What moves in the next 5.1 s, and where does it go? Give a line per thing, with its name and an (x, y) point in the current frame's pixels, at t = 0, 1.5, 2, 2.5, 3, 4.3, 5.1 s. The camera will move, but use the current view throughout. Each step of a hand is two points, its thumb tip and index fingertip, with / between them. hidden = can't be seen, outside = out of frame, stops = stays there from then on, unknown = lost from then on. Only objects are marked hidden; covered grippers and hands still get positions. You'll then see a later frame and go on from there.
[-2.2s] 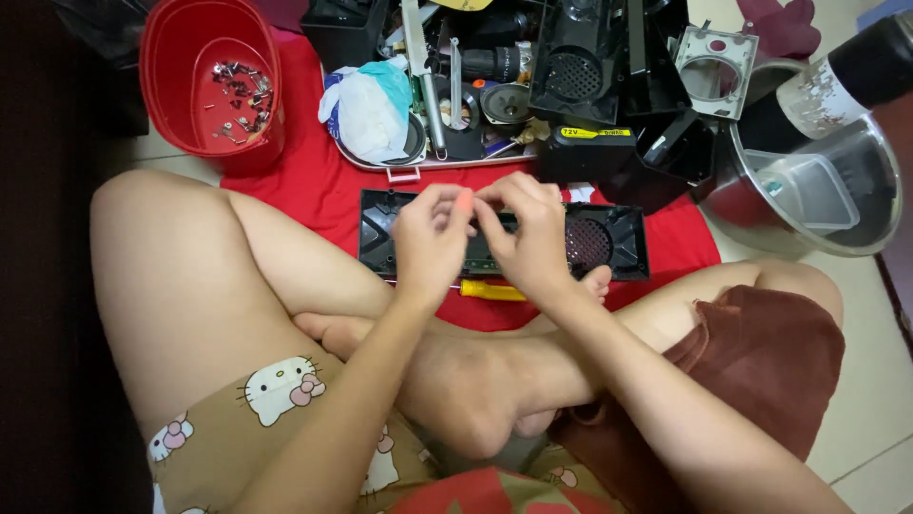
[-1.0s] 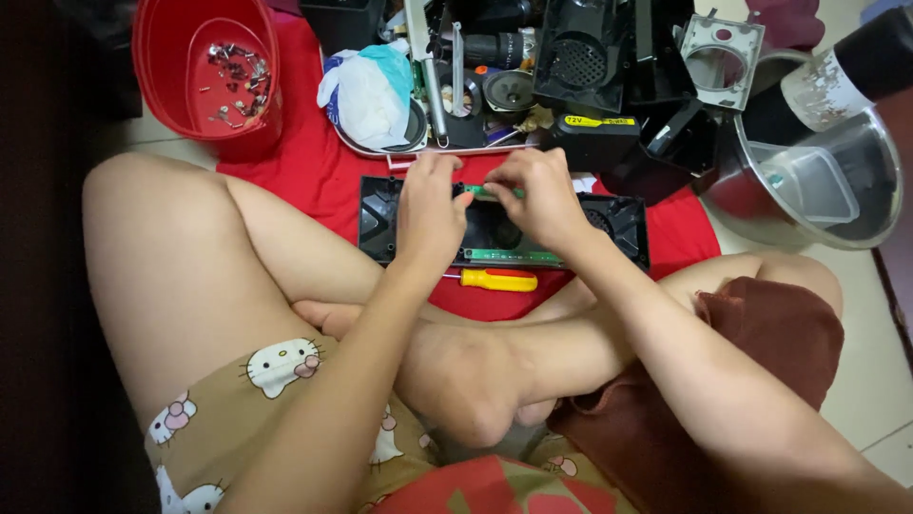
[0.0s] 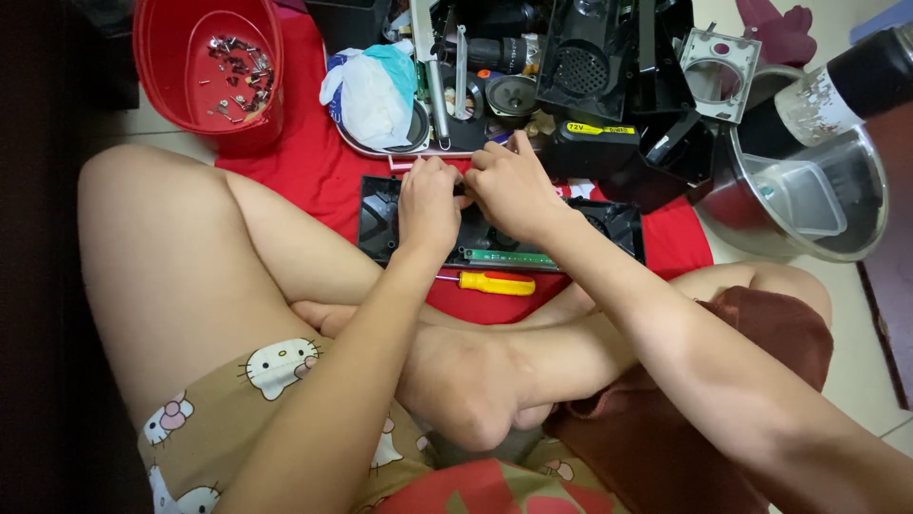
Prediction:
right hand: (464, 187)/(480, 187) (474, 197)/(479, 191) stops

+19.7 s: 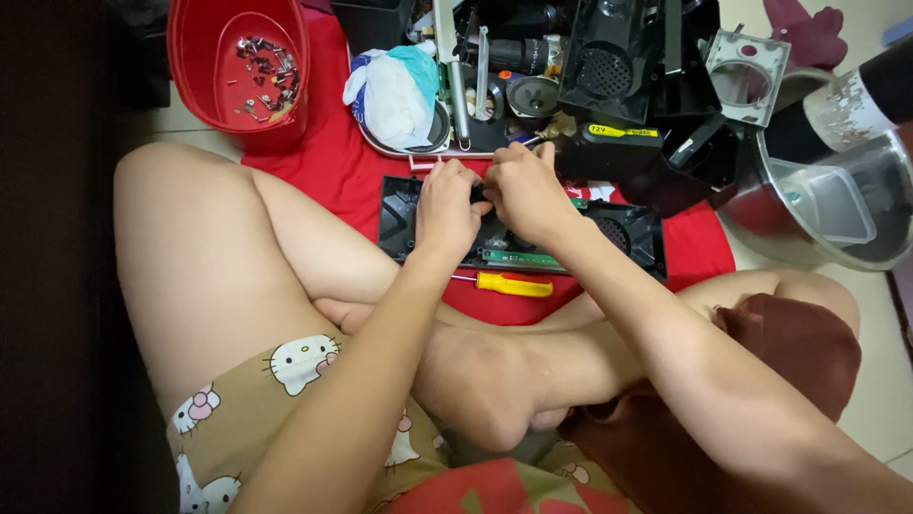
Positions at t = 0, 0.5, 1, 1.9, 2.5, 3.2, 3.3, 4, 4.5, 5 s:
yellow and red screwdriver: (505, 283) (505, 283) (505, 283) (505, 283) (493, 283) (603, 271) (632, 265) (765, 251) (747, 251) (742, 255)
black speaker panel with green circuit strips: (521, 228) (521, 228) (521, 228) (530, 227) (528, 224) (569, 224) stops
left hand: (491, 209)/(478, 189) (488, 218)/(480, 188) (506, 242)/(492, 232) (473, 256)/(470, 243) (479, 254)/(472, 241) (539, 253)/(509, 265) (549, 248)/(512, 279) (587, 254)/(583, 236) (589, 252)/(591, 245) (589, 258)/(592, 245)
right hand: (487, 193)/(495, 195) (490, 193)/(494, 194) (579, 260)/(581, 245) (547, 301)/(545, 277) (514, 292)/(512, 272) (626, 284)/(614, 266) (665, 259)/(653, 253) (768, 232)/(762, 240) (737, 231)/(751, 233) (741, 236)/(740, 245)

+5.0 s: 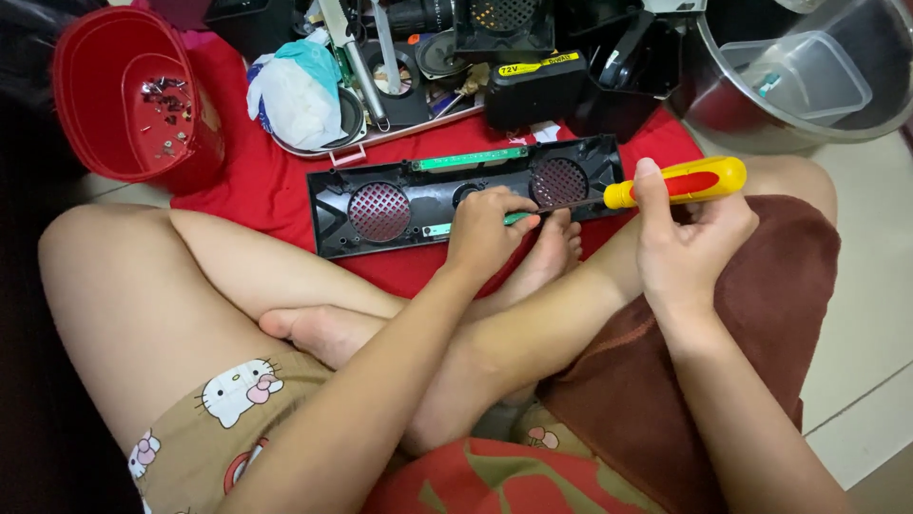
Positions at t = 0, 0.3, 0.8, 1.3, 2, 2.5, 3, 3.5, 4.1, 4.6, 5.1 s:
yellow and red screwdriver: (649, 188) (649, 196) (640, 201) (623, 211) (633, 236) (638, 231) (632, 217) (611, 201) (617, 185) (577, 180) (590, 209)
left hand: (531, 225)/(532, 210) (529, 225)/(533, 209) (530, 224)/(534, 208) (527, 221)/(533, 213) (528, 222)/(531, 212) (528, 222)/(531, 211) (528, 222)/(527, 210) (529, 220)/(484, 112) (510, 240)/(482, 135) (511, 238)/(486, 137) (510, 237)/(489, 139)
right hand: (649, 167)/(655, 177) (649, 176)/(656, 183) (635, 184)/(646, 196) (605, 193)/(623, 200) (621, 244)/(620, 224) (624, 238)/(627, 217) (619, 224)/(632, 206) (612, 232)/(608, 194) (600, 209)/(620, 181) (572, 195)/(596, 173) (603, 218)/(610, 195)

